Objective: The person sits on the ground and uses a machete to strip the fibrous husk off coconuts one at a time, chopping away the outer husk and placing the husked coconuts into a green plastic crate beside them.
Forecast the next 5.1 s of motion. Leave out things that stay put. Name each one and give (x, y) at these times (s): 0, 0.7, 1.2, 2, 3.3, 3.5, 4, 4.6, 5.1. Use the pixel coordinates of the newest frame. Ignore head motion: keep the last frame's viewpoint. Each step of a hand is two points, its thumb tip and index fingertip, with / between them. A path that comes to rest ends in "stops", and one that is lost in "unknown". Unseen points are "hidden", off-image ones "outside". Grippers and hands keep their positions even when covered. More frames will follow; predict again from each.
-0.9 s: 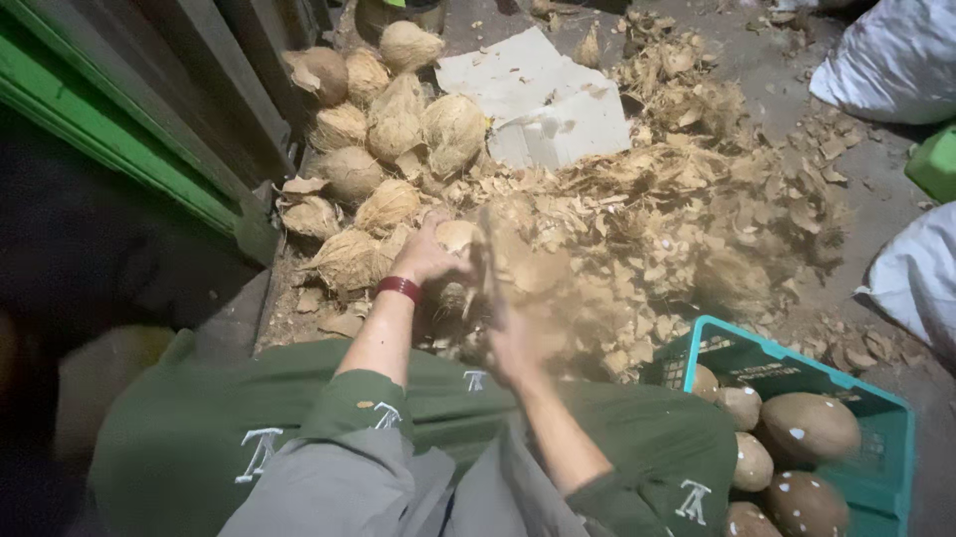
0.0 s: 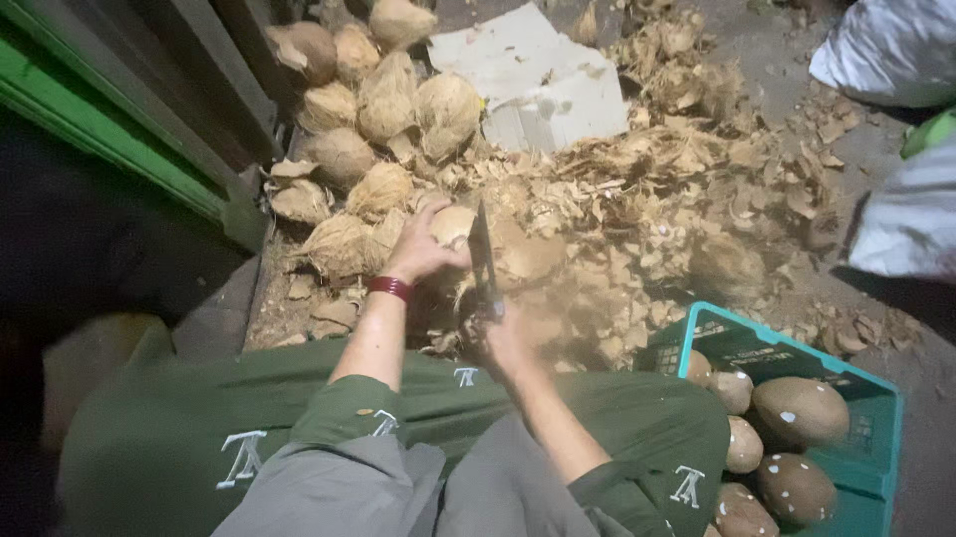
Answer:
machete: (484, 261) (486, 247) (512, 266) (493, 255) (536, 217) (502, 228) (513, 261) (499, 235) (503, 239)
left hand: (474, 267)/(451, 202) (474, 272)/(452, 200) (475, 259)/(458, 198) (467, 267)/(435, 194) (464, 255)/(433, 189) (470, 250)/(437, 187) (475, 260)/(454, 193) (470, 237)/(464, 187) (471, 245)/(462, 195)
right hand: (479, 321)/(473, 308) (482, 318)/(483, 289) (500, 304)/(499, 301) (479, 310)/(477, 299) (505, 285)/(510, 289) (485, 298)/(485, 292) (493, 294)/(490, 292) (496, 308)/(494, 298) (496, 305)/(497, 283)

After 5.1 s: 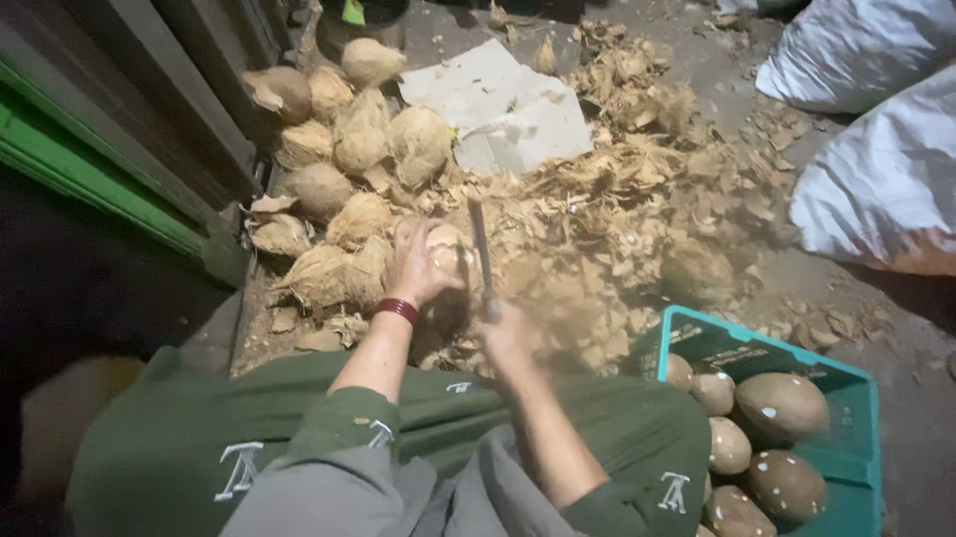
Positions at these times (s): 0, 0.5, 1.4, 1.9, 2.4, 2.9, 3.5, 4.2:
partly shelled coconut: (444, 252) (445, 255) (441, 258) (424, 258) (436, 255) (439, 247) (448, 251) (449, 257)
machete: (482, 260) (478, 271) (495, 278) (497, 272) (484, 261) (469, 251) (485, 232) (492, 252)
left hand: (453, 268)/(441, 221) (463, 287)/(436, 221) (446, 286)/(435, 227) (442, 283)/(407, 222) (460, 287)/(432, 215) (456, 278)/(430, 217) (464, 274)/(433, 217) (463, 264)/(437, 214)
right hand: (480, 324)/(480, 303) (466, 322)/(466, 314) (481, 319)/(483, 322) (465, 323)/(465, 319) (474, 329)/(480, 317) (469, 325)/(469, 307) (474, 320)/(478, 305) (483, 323)/(489, 310)

